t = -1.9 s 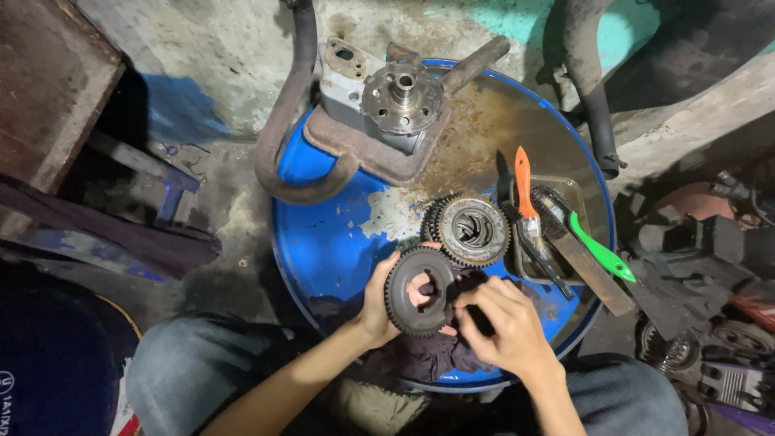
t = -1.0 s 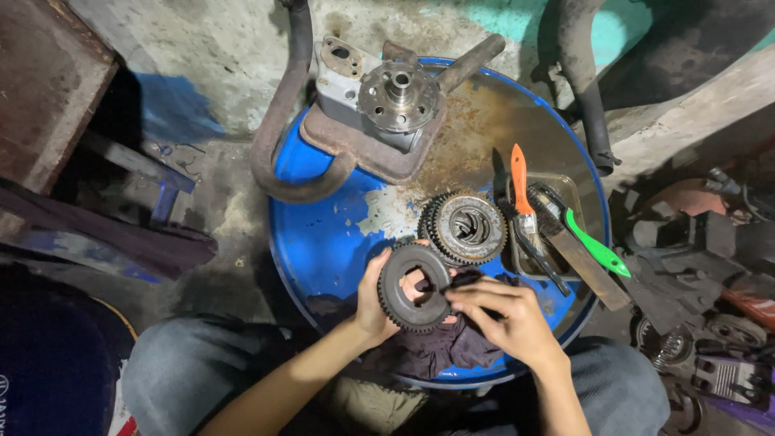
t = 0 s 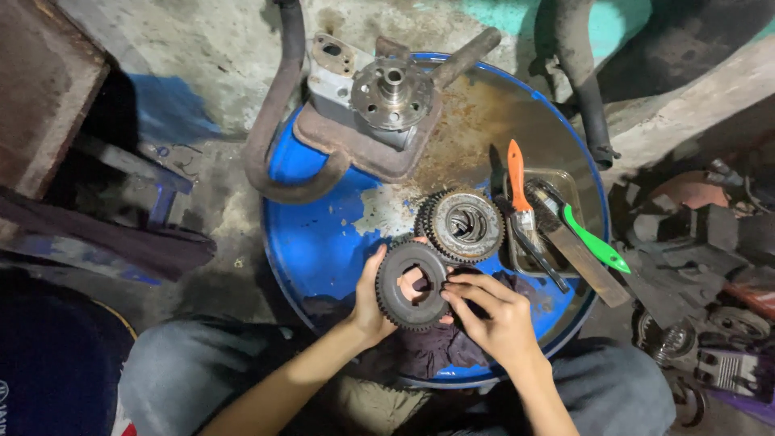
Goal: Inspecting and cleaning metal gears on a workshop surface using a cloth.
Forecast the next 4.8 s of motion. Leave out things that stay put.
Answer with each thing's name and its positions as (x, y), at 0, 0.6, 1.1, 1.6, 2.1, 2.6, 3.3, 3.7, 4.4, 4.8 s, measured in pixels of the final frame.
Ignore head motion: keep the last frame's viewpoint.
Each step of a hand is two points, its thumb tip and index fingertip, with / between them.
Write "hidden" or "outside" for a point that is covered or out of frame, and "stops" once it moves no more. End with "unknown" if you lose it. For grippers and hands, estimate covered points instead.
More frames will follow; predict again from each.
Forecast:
dark metal gear: (413, 286) (417, 288) (416, 288) (417, 287) (413, 291) (416, 291) (416, 291) (418, 291) (414, 301) (417, 305)
left hand: (383, 246)/(428, 238) (391, 253)/(429, 242) (392, 252)/(432, 240) (393, 251)/(432, 242) (386, 253)/(424, 249) (384, 239)/(416, 261) (396, 261)/(435, 247) (393, 257)/(435, 247) (397, 284)/(441, 248) (432, 347)/(438, 253)
right hand: (448, 299)/(448, 290) (452, 284)/(452, 275) (454, 306)/(451, 297) (450, 300)/(449, 291) (426, 260)/(424, 258) (419, 285)/(407, 281) (411, 287)/(405, 279) (425, 333)/(417, 328) (458, 275)/(453, 273) (461, 293)/(462, 287)

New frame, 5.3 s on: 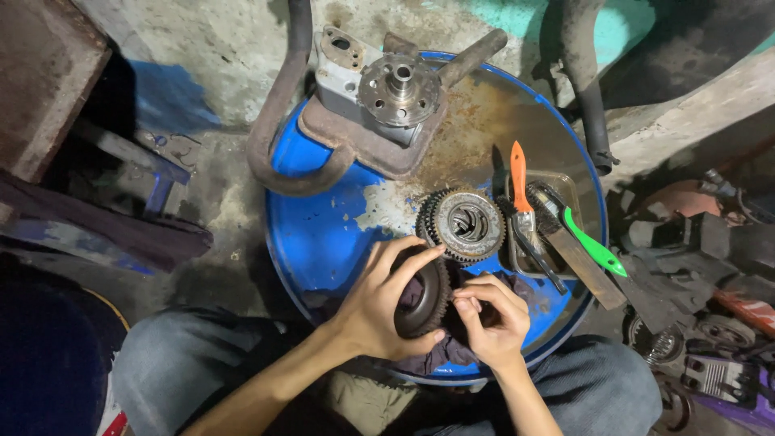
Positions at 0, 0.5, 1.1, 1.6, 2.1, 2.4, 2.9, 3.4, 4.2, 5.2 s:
dark metal gear: (419, 293) (420, 295) (420, 301) (417, 299) (421, 307) (417, 296) (411, 284) (337, 240) (322, 237) (321, 241)
thin metal scraper blade: (538, 256) (538, 256) (538, 256) (538, 256) (538, 256) (538, 256) (538, 256) (538, 256) (538, 256) (526, 244)
left hand: (436, 336)/(441, 247) (438, 332)/(442, 254) (436, 339)/(442, 261) (431, 336)/(435, 257) (438, 341)/(441, 267) (434, 328)/(434, 255) (429, 316)/(428, 242) (359, 272)/(350, 206) (356, 259)/(334, 203) (472, 265)/(459, 185)
right hand: (456, 300)/(458, 295) (459, 298)/(463, 294) (454, 298)/(457, 300) (452, 295)/(450, 291) (443, 289)/(444, 283) (478, 275)/(476, 268) (445, 292)/(442, 284) (444, 292)/(440, 286) (444, 293)/(439, 288) (529, 259)/(540, 248)

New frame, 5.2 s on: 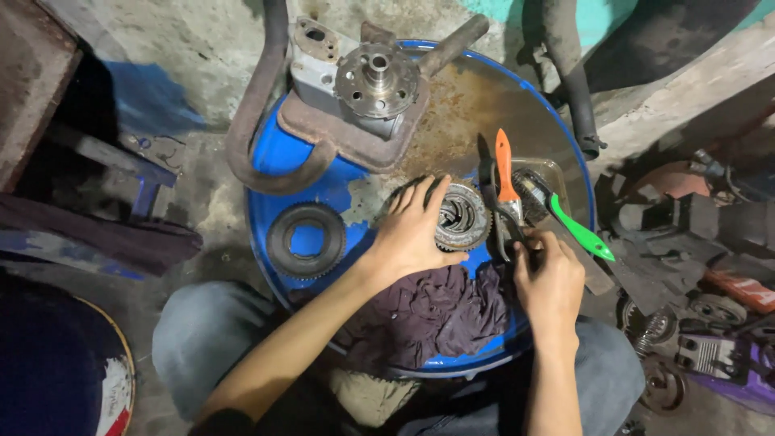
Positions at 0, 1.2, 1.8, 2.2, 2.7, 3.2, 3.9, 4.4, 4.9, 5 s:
silver metal gear: (455, 217) (439, 283) (430, 286) stops
thin metal scraper blade: (513, 234) (493, 265) (494, 259) (466, 306) (444, 312) (450, 314) (434, 318) (429, 317) (462, 321) (471, 314)
left hand: (460, 257)/(444, 176) (437, 331)/(442, 234) (432, 335)/(428, 237) (415, 331)/(425, 242) (423, 324)/(421, 237) (422, 324)/(419, 237) (422, 329)/(420, 235) (413, 322)/(421, 235) (422, 329)/(419, 233) (425, 329)/(418, 235)
right hand: (518, 249)/(528, 237) (499, 269)/(490, 264) (504, 255)/(482, 262) (466, 318)/(461, 305) (445, 323)/(441, 313) (451, 324)/(446, 317) (432, 324)/(430, 316) (426, 317)/(431, 314) (463, 328)/(467, 324) (471, 318)/(478, 317)

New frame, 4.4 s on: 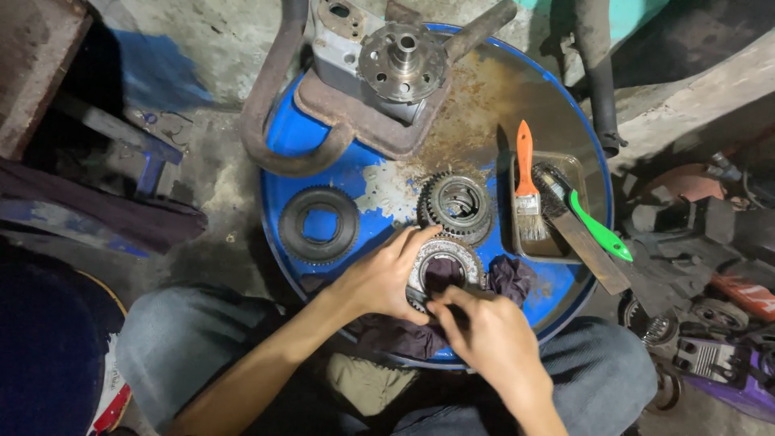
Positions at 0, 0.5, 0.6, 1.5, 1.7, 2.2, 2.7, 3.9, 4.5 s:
thin metal scraper blade: (446, 309) (477, 314) (486, 307) (495, 277) (492, 277) (497, 280) (490, 267) (448, 286) (454, 296)
right hand: (440, 308)/(445, 306) (475, 321)/(479, 317) (483, 311)/(490, 311) (494, 276)/(504, 273) (492, 283)/(505, 280) (497, 290)/(508, 285) (489, 270)/(499, 271) (438, 285)/(447, 283) (447, 294)/(455, 294)

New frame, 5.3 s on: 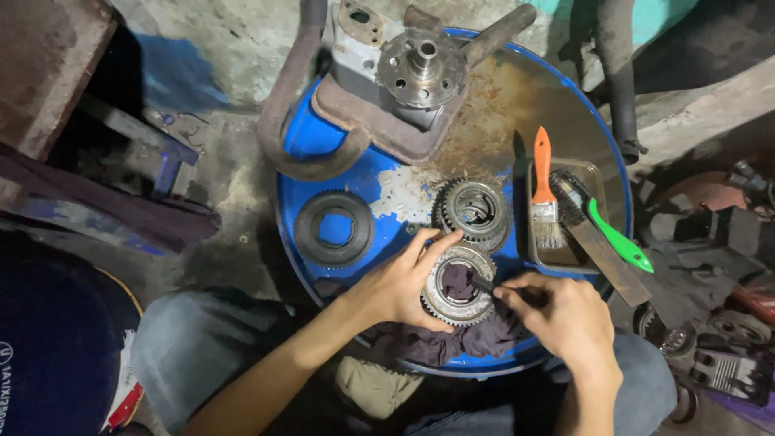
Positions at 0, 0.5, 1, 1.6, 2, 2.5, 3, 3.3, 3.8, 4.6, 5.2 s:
thin metal scraper blade: (510, 293) (509, 280) (488, 313) (527, 297) (524, 294) (518, 295) (460, 300) (465, 291) (509, 286) (501, 282) (488, 282)
right hand: (507, 296)/(513, 293) (503, 281)/(514, 278) (481, 323)/(484, 309) (523, 304)/(527, 299) (521, 302)/(524, 297) (510, 299)/(518, 295) (448, 294)/(451, 290) (451, 289)/(458, 283) (499, 289)/(513, 285) (491, 288)/(500, 279) (480, 284)/(488, 274)

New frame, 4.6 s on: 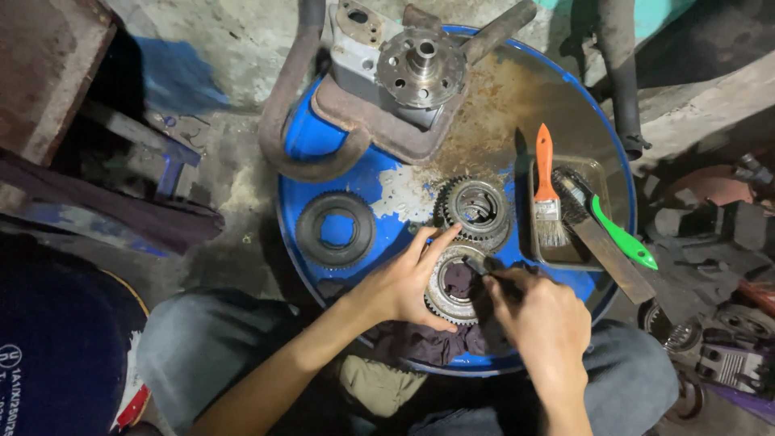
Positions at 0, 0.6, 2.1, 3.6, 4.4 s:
thin metal scraper blade: (503, 282) (489, 282) (487, 252) (509, 300) (504, 306)
right hand: (492, 288)/(502, 279) (481, 284)/(489, 273) (473, 258)/(474, 266) (487, 304)/(486, 297) (494, 307)/(500, 307)

